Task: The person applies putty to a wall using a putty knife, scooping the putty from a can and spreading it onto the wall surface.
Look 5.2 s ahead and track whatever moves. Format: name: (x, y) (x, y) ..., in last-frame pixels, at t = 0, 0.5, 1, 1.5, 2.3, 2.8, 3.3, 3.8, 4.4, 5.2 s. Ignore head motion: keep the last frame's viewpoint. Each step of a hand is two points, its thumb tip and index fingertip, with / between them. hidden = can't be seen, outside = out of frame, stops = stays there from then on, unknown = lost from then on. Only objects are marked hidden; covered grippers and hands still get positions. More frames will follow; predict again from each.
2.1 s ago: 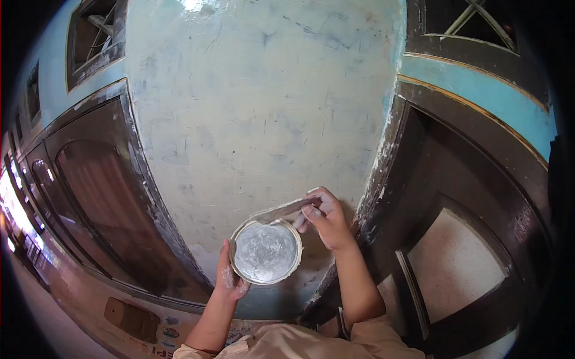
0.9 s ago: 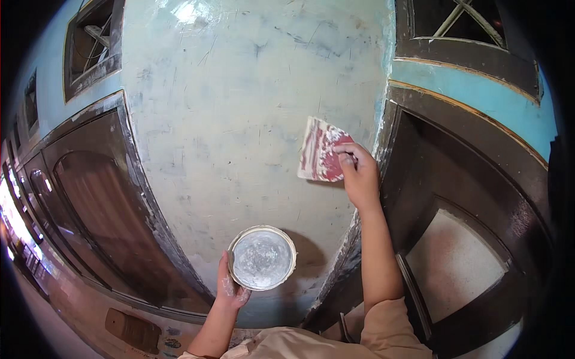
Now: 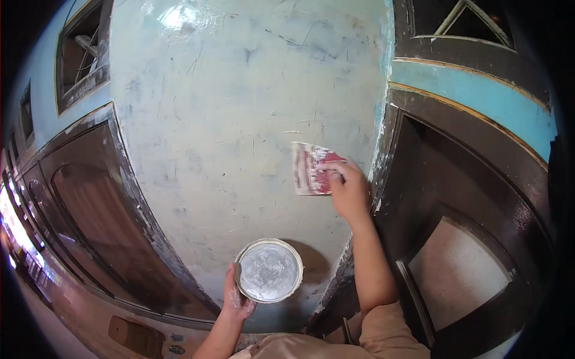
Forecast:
round putty can: (269, 271) (275, 274) (277, 277) (279, 280) (273, 280) (258, 284) (261, 288) (258, 274) (250, 270) (231, 264)
red putty knife: (318, 170) (333, 166) (345, 171) (335, 183) (323, 167) (322, 196) (317, 196) (294, 257) (271, 261) (251, 266)
left hand: (229, 264)/(253, 259) (237, 266)/(260, 262) (240, 271)/(261, 266) (243, 276)/(263, 270) (237, 276)/(257, 271) (222, 279)/(243, 273) (226, 280)/(247, 276) (221, 274)/(242, 268) (214, 278)/(233, 268) (197, 276)/(213, 265)
right hand: (339, 173)/(330, 167) (349, 172)/(341, 164) (361, 177)/(355, 168) (353, 195)/(352, 183) (320, 187)/(313, 187) (322, 211)/(318, 209) (314, 217)/(307, 209) (307, 261)/(312, 245) (285, 258)/(288, 243) (264, 274)/(260, 257)

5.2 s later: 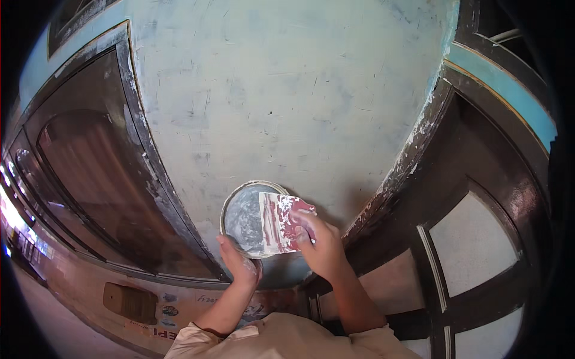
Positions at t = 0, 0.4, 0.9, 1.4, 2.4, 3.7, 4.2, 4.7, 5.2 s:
round putty can: (254, 220) (245, 221) (250, 228) (243, 228) (251, 221) (243, 223) (250, 229) (278, 233) (271, 233)
red putty knife: (286, 223) (269, 228) (288, 204) (391, 1) outside outside hidden outside outside
left hand: (215, 236)/(232, 222) (215, 241)/(230, 229) (211, 241)/(228, 225) (204, 241)/(220, 225) (213, 235)/(228, 220) (219, 239)/(223, 226) (218, 239)/(230, 229) (244, 236)/(257, 231) (239, 238)/(249, 228)
right hand: (301, 231)/(296, 212) (282, 239)/(274, 232) (305, 212)/(324, 178) (422, 27)/(419, 11) unknown

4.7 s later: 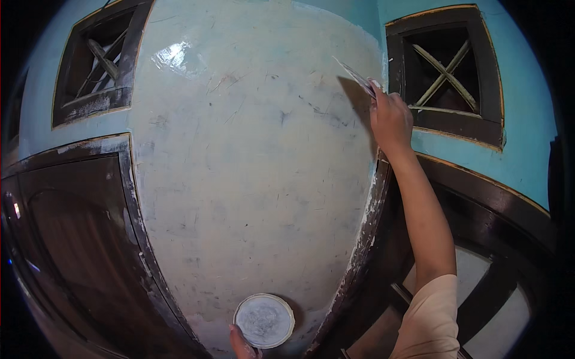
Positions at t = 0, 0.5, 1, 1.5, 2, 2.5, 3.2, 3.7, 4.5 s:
round putty can: (264, 320) (258, 321) (264, 321) (266, 323) (261, 312) (269, 297) (275, 303) (279, 308) (267, 324)
red putty knife: (358, 78) (335, 78) (353, 95) (349, 131) (334, 247) (323, 265) (331, 280) (315, 285) (315, 283)
left hand: (234, 326)/(245, 321) (229, 328)/(236, 319) (236, 328)/(245, 321) (236, 328)/(246, 321) (221, 313)/(242, 303) (228, 300)/(247, 289) unknown
right hand: (375, 105)/(370, 82) (359, 96)/(342, 77) (373, 113)/(361, 95) (367, 155)/(361, 134) (345, 260)/(343, 247) (335, 274)/(329, 266) (337, 286)/(333, 276) (331, 292)/(324, 284) (326, 300)/(324, 286)

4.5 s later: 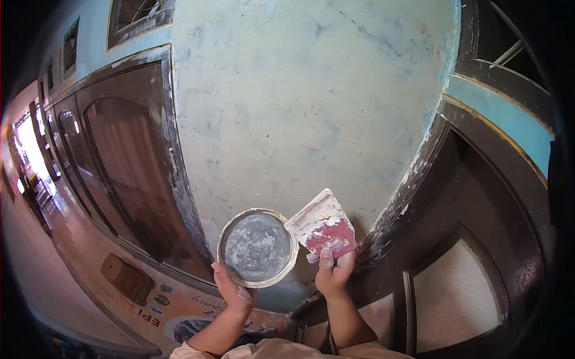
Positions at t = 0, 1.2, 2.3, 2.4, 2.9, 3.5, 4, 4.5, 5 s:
round putty can: (258, 249) (263, 235) (241, 232) (240, 231) (239, 230) (243, 233) (239, 230) (241, 232) (240, 235)
red putty knife: (323, 227) (302, 228) (302, 169) (304, 170) (303, 196) (299, 199) (287, 175) (305, 140) (297, 182)
left hand: (210, 264)/(228, 248) (221, 227)/(242, 223) (205, 226)/(225, 220) (205, 226)/(224, 221) (204, 223)/(224, 219) (207, 226)/(226, 222) (203, 222)/(223, 219) (204, 224)/(224, 220) (204, 227)/(224, 222)
right hand: (325, 250)/(331, 235) (308, 231)/(303, 222) (316, 179)/(316, 169) (317, 183)/(317, 174) (315, 208)/(315, 201) (312, 210)/(309, 204) (304, 184)/(300, 175) (322, 147)/(318, 138) (311, 192)/(308, 183)

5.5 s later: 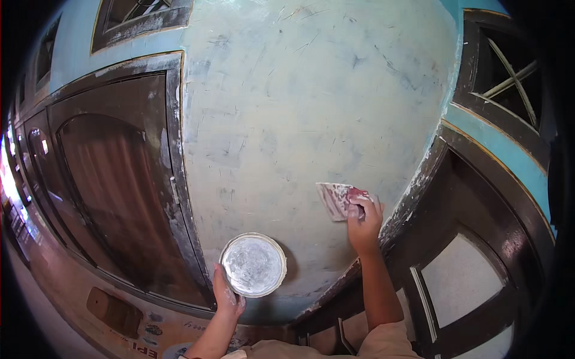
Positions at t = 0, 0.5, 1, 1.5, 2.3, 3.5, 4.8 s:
round putty can: (253, 265) (271, 269) (278, 276) (282, 272) (286, 268) (295, 273) (264, 268)
red putty knife: (341, 200) (329, 251) (335, 258) (342, 240) (321, 251) (351, 245) (301, 251)
left hand: (216, 264)/(233, 255) (228, 269)/(246, 262) (238, 265)/(260, 260) (243, 265)/(262, 261) (249, 264)/(266, 259) (261, 287)/(265, 270) (231, 268)/(245, 263)
right hand: (346, 211)/(348, 202) (340, 247)/(347, 225) (347, 252)/(348, 231) (354, 251)/(361, 245) (336, 267)/(331, 255) (361, 257)/(360, 252) (317, 260)/(311, 244)

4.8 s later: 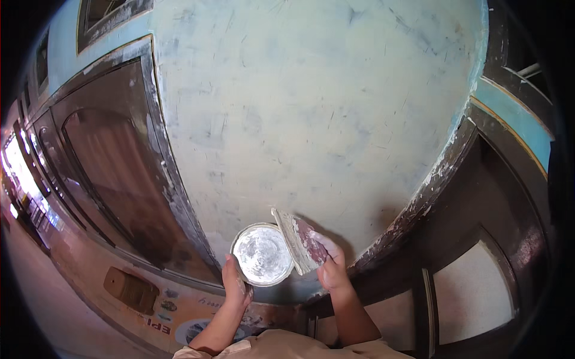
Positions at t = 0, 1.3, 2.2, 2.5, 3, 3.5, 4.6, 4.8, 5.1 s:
round putty can: (262, 255) (233, 230) (251, 239) (256, 241) (261, 240) (257, 241) (246, 258) (235, 255) (243, 249)
red putty knife: (300, 241) (396, 28) outside outside outside outside (302, 228) (315, 225) (317, 206)
left hand: (227, 254)/(243, 248) (193, 229)/(218, 219) (213, 238)/(234, 228) (219, 240)/(239, 229) (222, 240)/(241, 229) (220, 241)/(239, 229) (204, 248)/(226, 242) (195, 249)/(217, 242) (205, 245)/(223, 238)
right hand: (318, 252)/(313, 233) (425, 56)/(413, 35) outside outside outside outside (314, 212)/(312, 211) (331, 215)/(327, 216) (341, 209)/(336, 197)

